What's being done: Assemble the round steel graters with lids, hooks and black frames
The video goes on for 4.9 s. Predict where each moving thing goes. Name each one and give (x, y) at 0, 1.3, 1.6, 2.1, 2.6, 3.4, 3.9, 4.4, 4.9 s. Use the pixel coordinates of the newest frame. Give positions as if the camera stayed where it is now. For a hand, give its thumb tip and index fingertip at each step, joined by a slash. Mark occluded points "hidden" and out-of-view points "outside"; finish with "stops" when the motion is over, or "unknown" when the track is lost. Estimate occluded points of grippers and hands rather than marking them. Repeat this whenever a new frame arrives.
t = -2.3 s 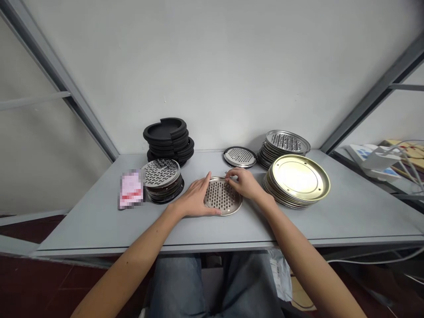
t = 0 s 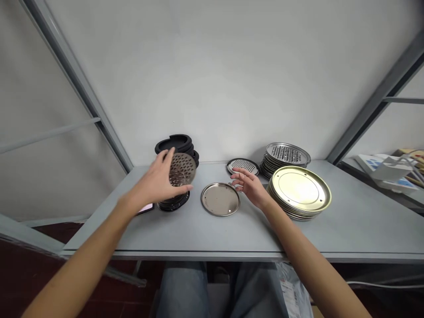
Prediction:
perforated steel disc: (182, 170) (173, 181) (169, 181) stops
round steel tray: (221, 200) (221, 200) (221, 199) (220, 197) (220, 186) (245, 184) (299, 184) (297, 188) (299, 188)
left hand: (191, 186)/(177, 148) (193, 185)/(191, 169) (224, 220)/(214, 184) (223, 217)/(212, 181) (221, 210)/(207, 174) (222, 210)/(207, 175) (218, 204)/(217, 186) (217, 201)/(218, 190) (217, 202)/(219, 201)
right hand: (239, 174)/(233, 170) (235, 177)/(233, 177) (233, 186)/(231, 186) (234, 187)/(235, 190) (238, 177)/(238, 174) (266, 171)/(265, 168) (325, 175)/(325, 172) (318, 178)/(320, 173) (230, 193)/(224, 190)

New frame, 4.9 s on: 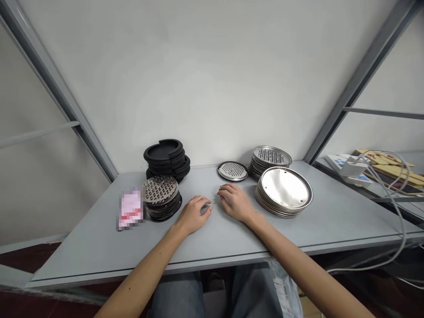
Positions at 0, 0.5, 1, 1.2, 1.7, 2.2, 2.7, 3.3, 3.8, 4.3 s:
round black frame: (233, 171) (231, 172) (213, 178) (205, 184) (201, 189) (201, 186) (205, 187) (211, 191) (212, 189) (216, 191)
rimmed perforated steel lid: (233, 170) (232, 170) (214, 176) (206, 183) (204, 188) (203, 184) (208, 183) (213, 187) (225, 174) (228, 168)
round steel tray: hidden hidden hidden hidden hidden hidden (209, 186) (213, 193) (226, 179) (228, 172)
small metal hook with chain: hidden hidden hidden hidden (225, 192) (217, 192) (218, 190) (225, 203) (233, 192) (238, 196)
left hand: (211, 207)/(213, 205) (211, 208)/(213, 206) (209, 206)/(212, 202) (206, 204)/(208, 192) (206, 202)/(206, 190) (205, 198)/(204, 187) (203, 195)/(204, 184) (208, 199)/(202, 183) (198, 191)/(199, 182) (204, 207)/(210, 198)
right hand: (224, 196)/(217, 194) (227, 182)/(231, 175) (221, 185)/(217, 182) (218, 192)/(213, 190) (225, 197)/(219, 190) (214, 194)/(215, 196) (221, 187)/(220, 174) (218, 194)/(212, 188) (246, 168)/(235, 171) (240, 169)/(235, 167)

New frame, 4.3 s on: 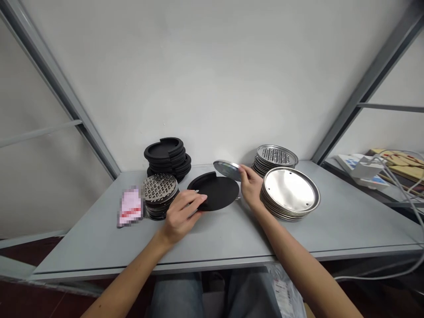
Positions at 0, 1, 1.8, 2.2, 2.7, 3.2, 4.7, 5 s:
round black frame: (213, 192) (144, 144) (158, 147) (159, 146) (158, 148) (158, 146) (162, 146) (162, 146)
round steel tray: (229, 172) (229, 177) (229, 180) (228, 180) (231, 180) (231, 180) (228, 181) (224, 180)
small metal hook with chain: (238, 197) (226, 193) stops
left hand: (202, 208)/(208, 199) (145, 154)/(148, 146) (159, 156)/(158, 149) (162, 158)/(162, 151) (155, 156)/(140, 138) (156, 155)/(149, 143) (217, 205)/(221, 192) (215, 201)/(217, 190)
right hand: (241, 169)/(237, 167) (226, 179)/(225, 176) (226, 183)/(225, 181) (227, 183)/(224, 182) (197, 156)/(198, 146) (173, 144)/(180, 140) (233, 176)/(230, 172) (230, 180)/(225, 177)

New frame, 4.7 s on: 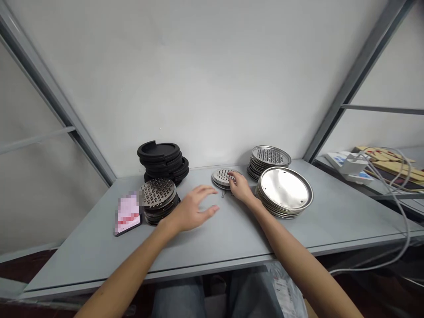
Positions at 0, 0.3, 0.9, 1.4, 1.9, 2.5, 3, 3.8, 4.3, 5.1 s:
rimmed perforated steel lid: (227, 177) (222, 174) (207, 184) (206, 184) (210, 183) (216, 166) (264, 143) (272, 152) stops
round steel tray: (225, 183) (221, 181) (207, 190) (207, 190) (210, 195) stops
small metal hook with chain: (223, 194) (224, 193) hidden hidden hidden (232, 194) stops
left hand: (216, 207)/(219, 194) (213, 203)/(215, 192) (207, 200)/(205, 187) (205, 199)/(207, 193) (205, 192)/(206, 184) (208, 196)/(207, 187) (206, 197)/(207, 189) (202, 193)/(205, 188) (203, 194)/(205, 189) (211, 203)/(207, 191)
right hand: (230, 178)/(227, 174) (227, 182)/(222, 179) (213, 196)/(209, 192) (211, 199)/(209, 187) (219, 187)/(212, 182) (232, 166)/(231, 164) (277, 144)/(282, 145) (289, 150)/(293, 151) (284, 153)/(291, 150) (270, 147)/(274, 137)

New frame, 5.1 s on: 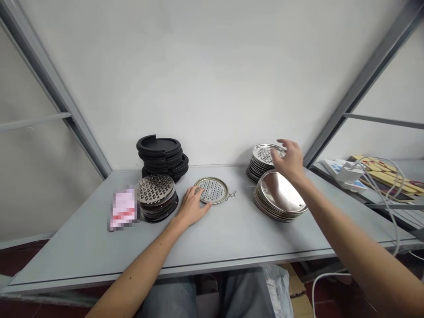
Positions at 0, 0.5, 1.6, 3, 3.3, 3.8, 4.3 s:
perforated steel disc: (211, 191) (210, 190) (212, 200) stops
round steel tray: (211, 192) (210, 191) (211, 196) (212, 201) stops
left hand: (209, 202)/(206, 190) (208, 202)/(204, 196) (206, 202)/(203, 191) (209, 204)/(197, 187) (209, 206)/(198, 189) (211, 205)/(204, 188) (211, 206)/(206, 191)
right hand: (273, 149)/(277, 140) (216, 184)/(214, 183) (235, 198)/(231, 196) (220, 189)/(220, 191) (222, 186)/(222, 188) (225, 192)/(225, 194) (225, 194)/(224, 195)

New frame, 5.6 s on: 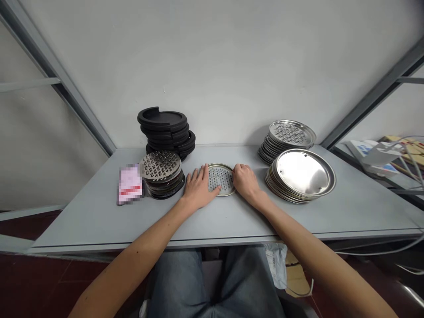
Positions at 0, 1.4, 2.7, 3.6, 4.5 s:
perforated steel disc: (218, 180) (218, 180) (219, 180) (227, 173) (215, 160)
left hand: (220, 187)/(207, 165) (219, 186)/(207, 169) (223, 193)/(210, 168) (223, 193)/(209, 162) (225, 177)/(208, 133)
right hand: (236, 172)/(235, 174) (239, 163)/(239, 165) (228, 172)/(226, 175) (234, 162)/(235, 156) (251, 146)/(236, 149)

